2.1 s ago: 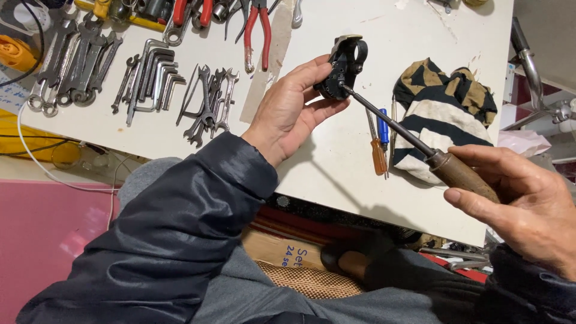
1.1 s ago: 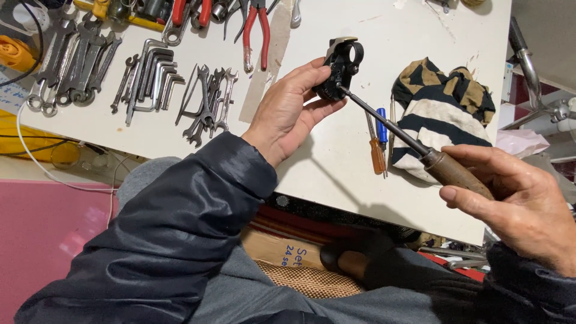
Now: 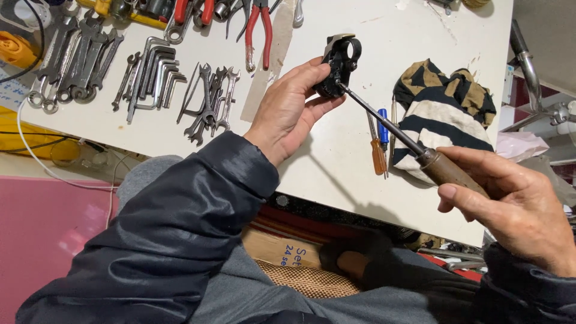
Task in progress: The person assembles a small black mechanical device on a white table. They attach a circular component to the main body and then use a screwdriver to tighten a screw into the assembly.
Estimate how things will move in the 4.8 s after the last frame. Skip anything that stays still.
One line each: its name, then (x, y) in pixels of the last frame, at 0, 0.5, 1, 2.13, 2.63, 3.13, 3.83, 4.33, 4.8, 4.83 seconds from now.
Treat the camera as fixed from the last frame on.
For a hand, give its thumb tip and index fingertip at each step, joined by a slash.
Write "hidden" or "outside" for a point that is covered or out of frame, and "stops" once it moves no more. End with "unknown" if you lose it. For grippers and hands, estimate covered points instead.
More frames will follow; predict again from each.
black and silver bicycle gear shifter: (338, 65) (337, 70) (336, 70) (340, 71) (348, 85) (341, 89) stops
large wooden-handled screwdriver: (425, 157) (423, 156) (425, 156) (428, 153) hidden hidden (459, 87) (464, 91) (458, 93) (457, 95)
left hand: (326, 67)/(329, 62) (326, 73)/(325, 63) (326, 73)/(327, 67) (329, 77)/(327, 65) (339, 86)/(338, 78) (331, 92)/(328, 86) stops
right hand: (441, 191)/(437, 153) (436, 193)/(442, 151) (436, 191)/(445, 149) (440, 182)/(447, 145) unknown

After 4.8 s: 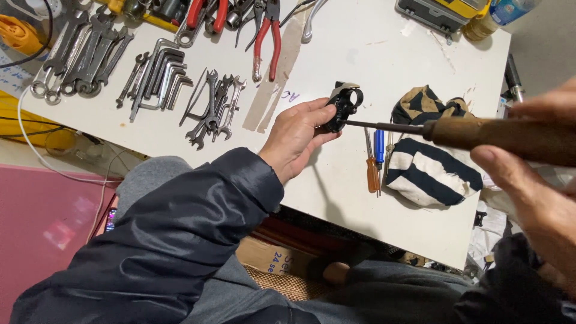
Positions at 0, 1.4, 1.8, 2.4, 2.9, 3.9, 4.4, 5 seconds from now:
black and silver bicycle gear shifter: (342, 106) (333, 84) (339, 82) (329, 78) (330, 82) (335, 78) (335, 77) (330, 81)
large wooden-handled screwdriver: (453, 132) (405, 165) (409, 167) (397, 172) (382, 183) (387, 185) (392, 188) (386, 200)
left hand: (332, 110)/(330, 101) (323, 89)/(321, 81) (328, 90)/(328, 79) (313, 64)/(318, 82) (312, 67)/(333, 77) (318, 64)/(340, 75) (320, 63)/(341, 74) (317, 58)/(340, 62)
right hand: (472, 156)/(514, 109) (411, 180)/(431, 201) (425, 187)/(428, 173) (403, 207)/(413, 163) (404, 193)/(385, 204) (396, 215)/(407, 191) (398, 222)/(405, 194) (406, 222)/(391, 208)

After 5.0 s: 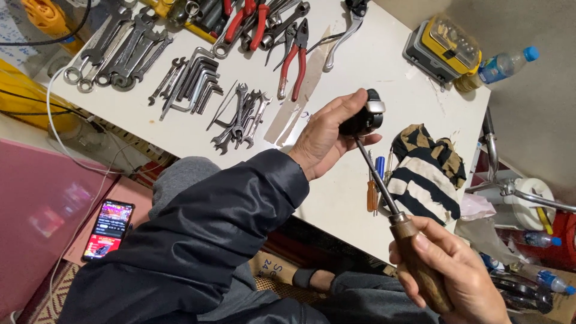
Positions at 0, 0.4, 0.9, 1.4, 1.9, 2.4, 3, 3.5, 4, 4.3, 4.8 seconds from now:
black and silver bicycle gear shifter: (365, 114) (362, 116) (381, 158) (386, 162) (378, 163) (374, 162) (375, 163) (372, 166) (380, 173) (378, 174) (382, 167)
large wooden-handled screwdriver: (398, 219) (444, 227) (424, 151) (438, 155) (428, 159) (426, 159) (426, 160) (432, 162) (432, 166) (425, 165) (421, 162)
left hand: (361, 95)/(373, 100) (361, 86)/(373, 108) (393, 130)/(389, 167) (403, 138)/(392, 147) (396, 134)/(390, 155) (387, 130)/(385, 150) (387, 136)/(383, 152) (371, 143)/(377, 162) (382, 172)/(378, 172) (384, 174)/(382, 172) (383, 171)/(381, 160)
right hand: (414, 239)/(400, 226) (434, 255)/(430, 222) (392, 162)/(401, 143) (395, 155)/(403, 146) (386, 164)/(394, 158) (384, 164)/(388, 158) (388, 163)/(392, 158) (393, 164)/(397, 158) (397, 166)/(397, 163) (394, 167)/(393, 164) (393, 173)/(395, 159)

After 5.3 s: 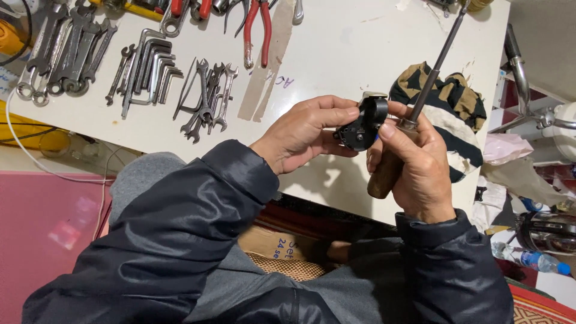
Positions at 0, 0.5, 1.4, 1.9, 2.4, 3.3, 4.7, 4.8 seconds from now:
black and silver bicycle gear shifter: (364, 123) (361, 108) (314, 61) (318, 64) (323, 68) (329, 70) (339, 78) (340, 76)
large wooden-handled screwdriver: (417, 108) (418, 117) (368, 158) (376, 153) (376, 159) (372, 170) (366, 184) (366, 184)
left hand: (357, 112)/(363, 110) (355, 97)/(358, 92) (307, 36)/(322, 39) (313, 41)/(313, 48) (317, 50)/(315, 49) (327, 55)/(325, 50) (337, 64)/(337, 60) (337, 64)/(339, 57)
right hand: (382, 131)/(385, 109) (397, 136)/(402, 111) (370, 188)/(374, 156) (378, 172)/(389, 144) (377, 182)/(389, 148) (373, 193)/(379, 175) (380, 196)/(355, 194) (378, 197)/(356, 194)

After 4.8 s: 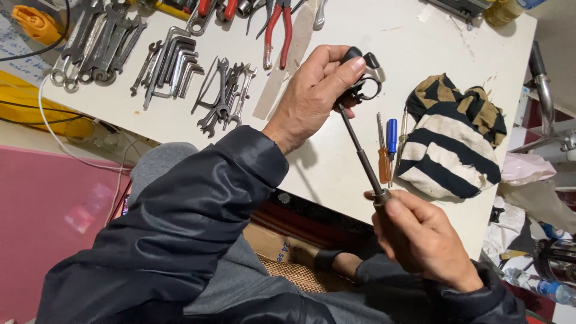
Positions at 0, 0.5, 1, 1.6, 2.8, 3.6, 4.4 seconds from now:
black and silver bicycle gear shifter: (358, 77) (356, 82) (361, 72) (363, 71) (368, 75) (378, 147) (372, 162)
large wooden-handled screwdriver: (377, 189) (376, 190) (384, 187) (389, 185) (447, 153) (447, 128) (435, 133)
left hand: (356, 65)/(358, 59) (355, 64)/(356, 67) (344, 63)/(354, 39) (347, 63)/(359, 46) (370, 101)/(359, 34) (376, 171)/(394, 112) (388, 150)/(407, 132)
right hand: (389, 203)/(366, 199) (391, 196)/(375, 214) (404, 191)/(367, 195) (410, 190)/(373, 197) (415, 181)/(414, 172) (414, 146)/(401, 131) (405, 142)/(393, 152)

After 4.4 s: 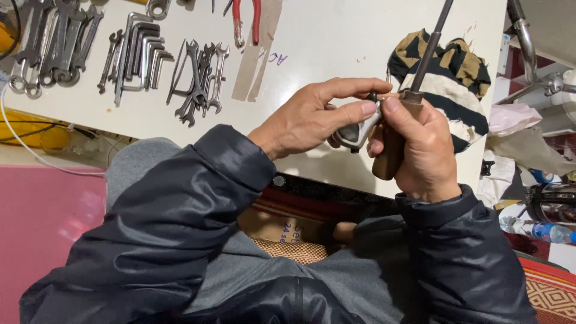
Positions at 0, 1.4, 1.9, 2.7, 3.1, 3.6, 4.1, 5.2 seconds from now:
black and silver bicycle gear shifter: (356, 125) (375, 122) (378, 119) (384, 113) (385, 112) (381, 120) (365, 130) (355, 127)
large wooden-handled screwdriver: (416, 86) (440, 87) (446, 86) (464, 85) (466, 89) (457, 90) (437, 92) (424, 90)
left hand: (370, 108)/(388, 88) (363, 153)/(384, 94) (363, 153)/(376, 92) (372, 136)/(362, 91) (368, 129)/(364, 88) (363, 104)/(384, 86) (364, 102)/(386, 100) (355, 91)/(375, 100)
right hand: (387, 99)/(377, 112) (407, 94)/(383, 98) (412, 92)/(397, 100) (431, 88)/(409, 91) (433, 90)/(413, 93) (420, 98)/(406, 99) (394, 107)/(383, 113) (385, 103)/(379, 103)

